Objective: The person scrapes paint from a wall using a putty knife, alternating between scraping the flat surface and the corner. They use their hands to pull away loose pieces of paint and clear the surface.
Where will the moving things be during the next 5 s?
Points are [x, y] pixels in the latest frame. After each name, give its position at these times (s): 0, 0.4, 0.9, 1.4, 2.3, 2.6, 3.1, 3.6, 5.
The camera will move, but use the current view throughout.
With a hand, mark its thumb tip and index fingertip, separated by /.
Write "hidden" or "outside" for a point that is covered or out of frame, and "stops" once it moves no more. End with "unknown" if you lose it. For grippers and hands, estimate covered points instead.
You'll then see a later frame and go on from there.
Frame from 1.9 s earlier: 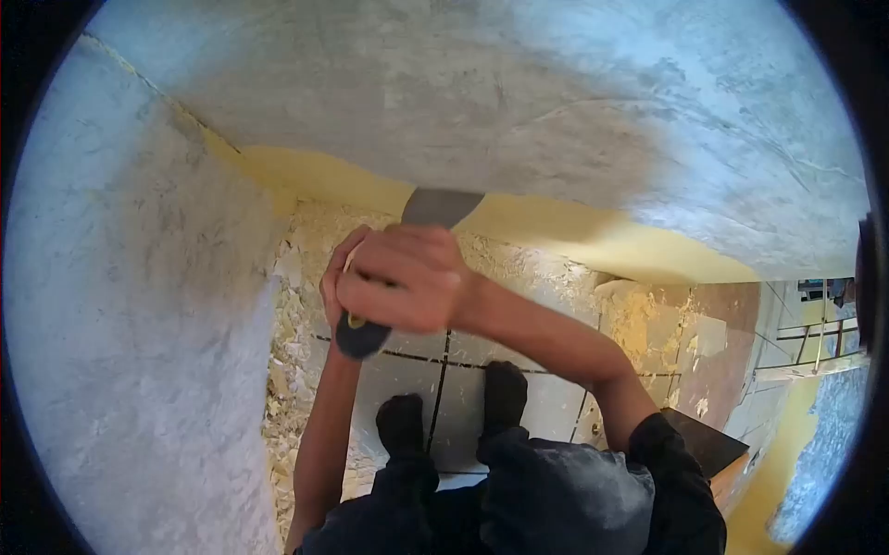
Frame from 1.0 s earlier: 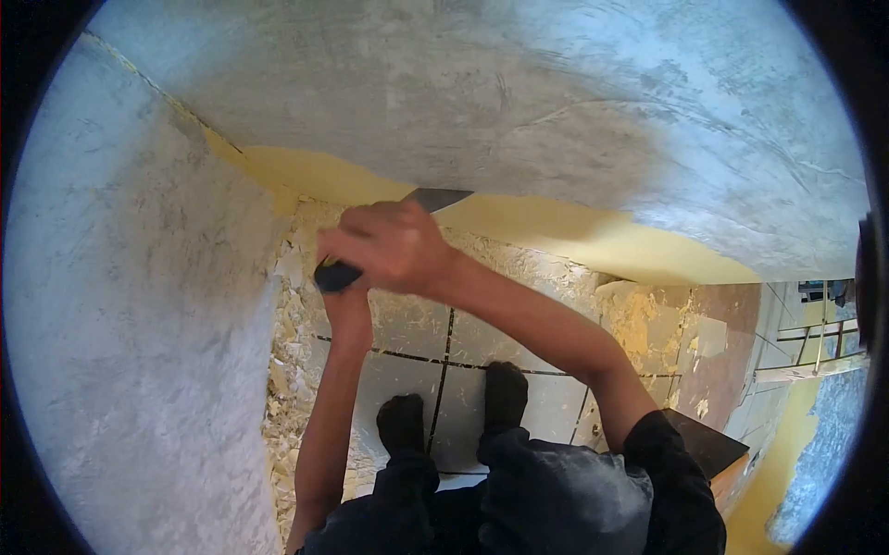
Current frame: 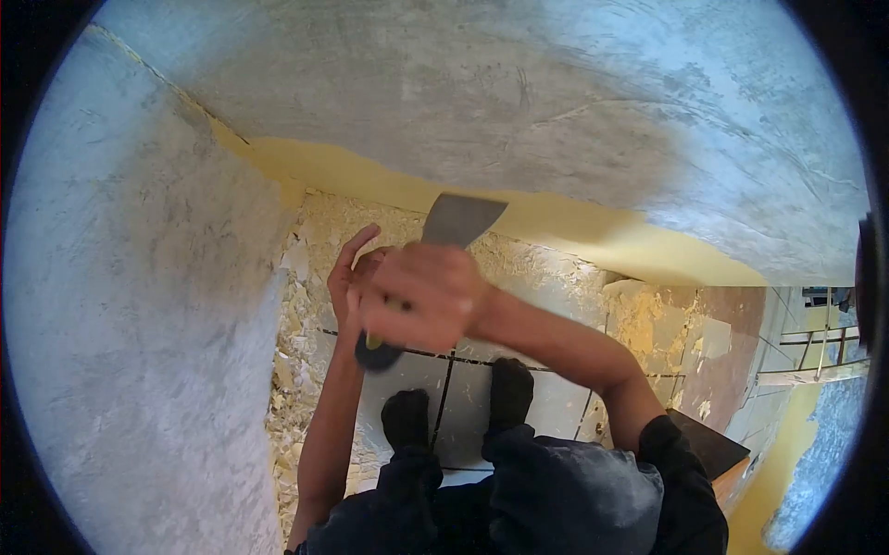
putty knife with black and yellow handle: [428, 264] [452, 233] [435, 235] [439, 237] [433, 243] [438, 245] [460, 240] [479, 250] [465, 253]
left hand: [370, 256]/[378, 231] [376, 253]/[370, 229] [367, 257]/[362, 235] [377, 261]/[373, 237] [372, 259]/[365, 233] [374, 260]/[367, 233] [374, 261]/[369, 232] [386, 267]/[383, 237] [382, 265]/[379, 237]
right hand: [369, 291]/[385, 293] [398, 252]/[414, 240] [375, 272]/[379, 266] [387, 275]/[387, 262] [378, 276]/[377, 272] [381, 281]/[391, 282] [406, 267]/[402, 259] [419, 281]/[425, 280] [403, 286]/[409, 292]

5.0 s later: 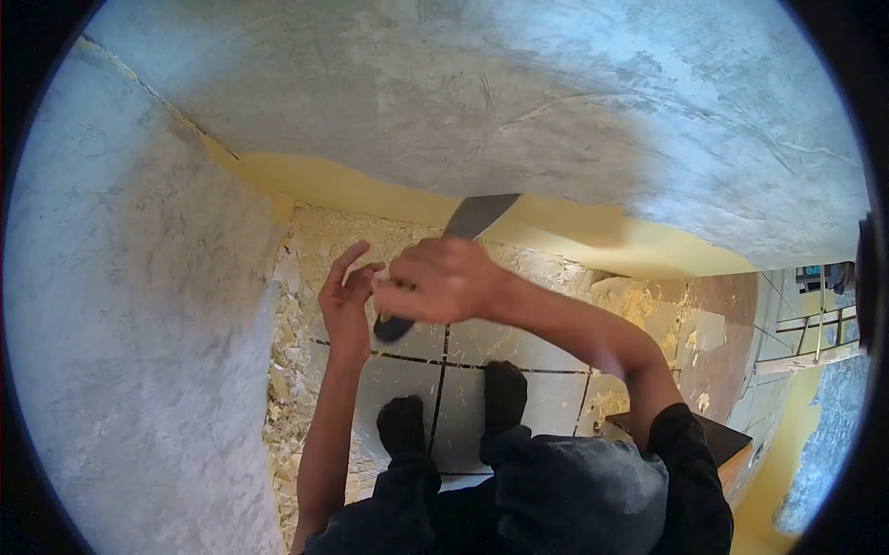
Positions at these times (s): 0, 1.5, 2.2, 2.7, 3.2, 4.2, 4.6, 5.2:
putty knife with black and yellow handle: [444, 253] [447, 235] [427, 231] [409, 226] [406, 221] [414, 213] [390, 215] [397, 221]
left hand: [369, 271]/[365, 244] [419, 250]/[404, 208] [416, 250]/[393, 192] [408, 255]/[383, 192] [409, 257]/[384, 190] [387, 245]/[372, 177] [382, 246]/[356, 182] [382, 247]/[356, 179]
right hand: [387, 288]/[392, 292] [457, 255]/[446, 224] [436, 249]/[430, 221] [421, 249]/[416, 217] [420, 243]/[415, 209] [425, 241]/[423, 215] [403, 246]/[403, 215] [405, 243]/[400, 211]

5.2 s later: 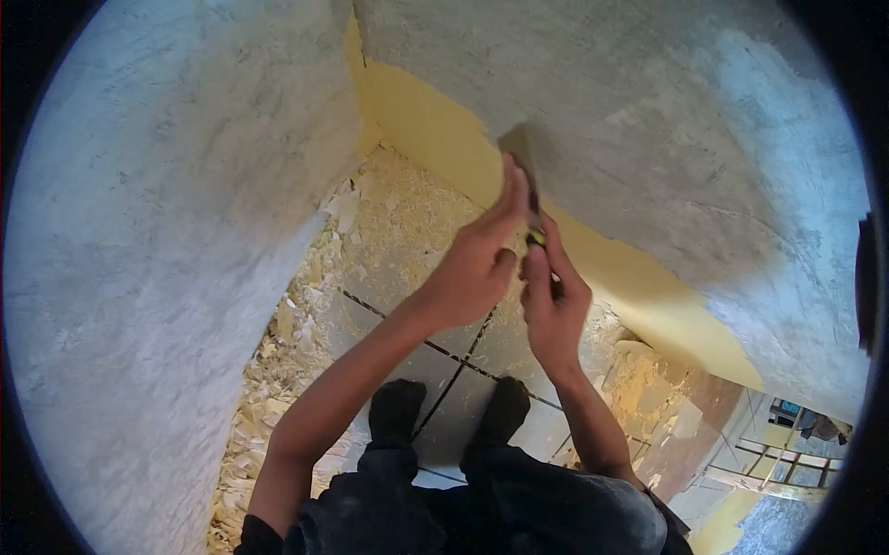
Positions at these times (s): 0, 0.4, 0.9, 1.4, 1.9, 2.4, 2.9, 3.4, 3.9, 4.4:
putty knife with black and yellow handle: [533, 222] [534, 199] [542, 210] [535, 218] [513, 197] [510, 183] [526, 200] [521, 213] [512, 211] [511, 201]
right hand: [529, 247]/[535, 212] [533, 240]/[537, 214] [532, 246]/[536, 218] [532, 250]/[535, 217] [514, 227]/[522, 191] [509, 214]/[513, 184] [517, 226]/[523, 193] [518, 241]/[524, 210] [510, 240]/[519, 207] [512, 234]/[519, 203]

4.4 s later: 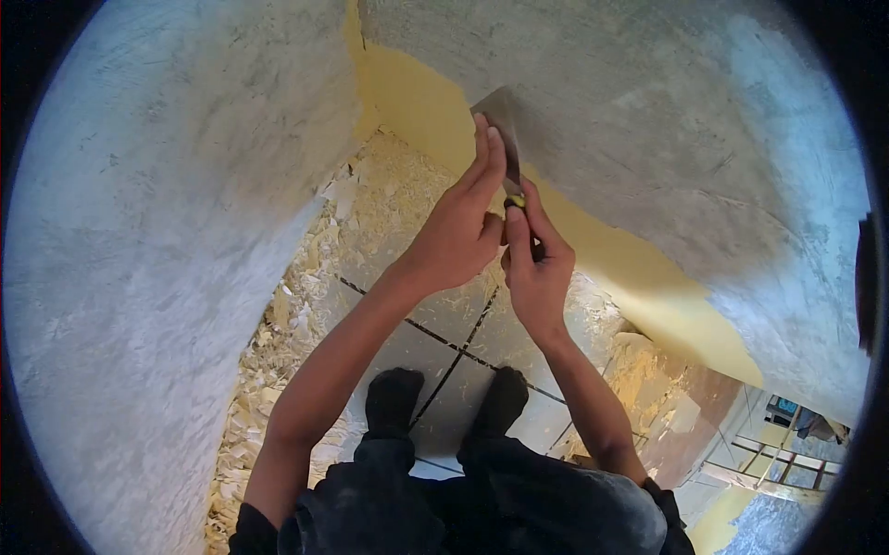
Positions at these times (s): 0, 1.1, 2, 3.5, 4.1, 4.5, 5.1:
putty knife with black and yellow handle: [513, 186] [498, 171] [509, 179] [512, 175] [502, 153] [484, 161] [493, 168]
left hand: [485, 208]/[495, 126] [474, 191]/[482, 109] [488, 207]/[501, 120] [480, 206]/[504, 122] [481, 184]/[485, 101] [465, 177]/[459, 95] [468, 189]/[476, 105]
right hand: [514, 219]/[521, 188] [502, 206]/[508, 176] [506, 209]/[512, 172] [500, 200]/[510, 163] [499, 191]/[508, 160] [478, 191]/[487, 151] [489, 195]/[497, 156]

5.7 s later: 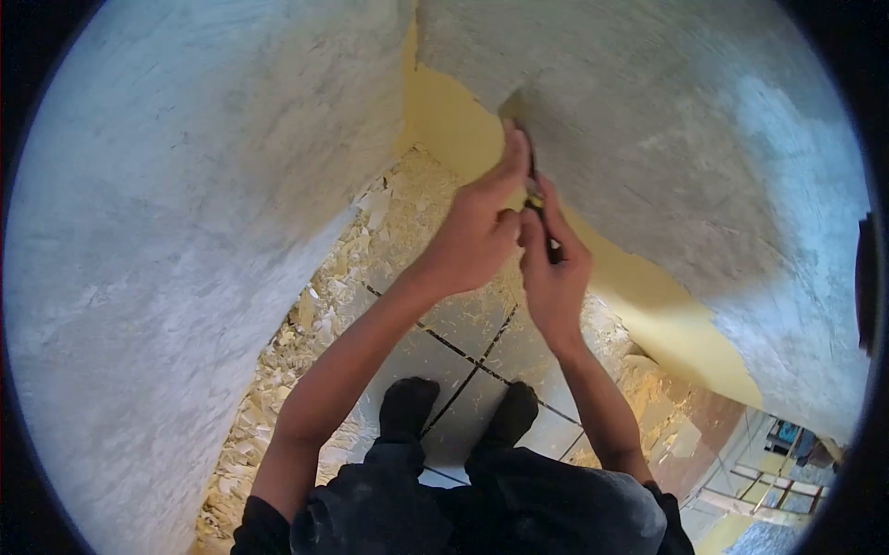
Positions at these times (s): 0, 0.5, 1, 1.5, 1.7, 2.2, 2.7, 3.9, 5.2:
putty knife with black and yellow handle: [532, 187] [562, 225] [521, 233] [521, 241] [510, 244] [481, 232] [451, 214] [547, 229] [554, 208]
left hand: [507, 204]/[520, 129] [498, 213]/[498, 160] [494, 203]/[476, 162] [495, 207]/[485, 157] [491, 202]/[486, 154] [441, 218]/[437, 177] [415, 222]/[413, 207] [487, 183]/[499, 185] [496, 178]/[505, 152]
right hand: [525, 208]/[537, 171] [566, 260]/[565, 218] [522, 271]/[516, 253] [501, 285]/[504, 293] [497, 282]/[494, 292] [497, 257]/[513, 253] [475, 221]/[480, 212] [560, 257]/[562, 215] [566, 221]/[552, 201]

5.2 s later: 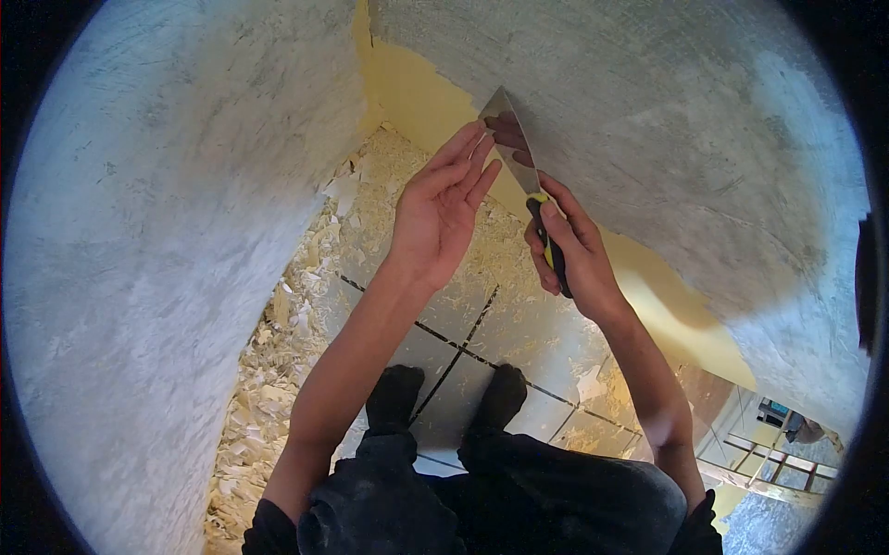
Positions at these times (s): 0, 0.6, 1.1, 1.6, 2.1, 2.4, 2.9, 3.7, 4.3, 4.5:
putty knife with black and yellow handle: [532, 189] [524, 188] [520, 164] [518, 178] [514, 199] [515, 204] [529, 194] [522, 173] [501, 156] [490, 142]
left hand: [464, 159]/[475, 128] [465, 159]/[469, 126] [531, 179]/[499, 118] [518, 178]/[494, 131] [419, 163]/[444, 164] [401, 151]/[453, 153] [405, 157]/[445, 158] [478, 187]/[494, 181] [497, 186]/[470, 118] [495, 172]/[471, 105]
right hand: [545, 204]/[530, 180] [534, 203]/[522, 179] [529, 201]/[523, 162] [526, 219]/[524, 182] [522, 223]/[511, 185] [520, 227]/[511, 188] [534, 218]/[525, 177] [525, 195]/[523, 164] [505, 190]/[503, 145] [500, 174]/[498, 132]

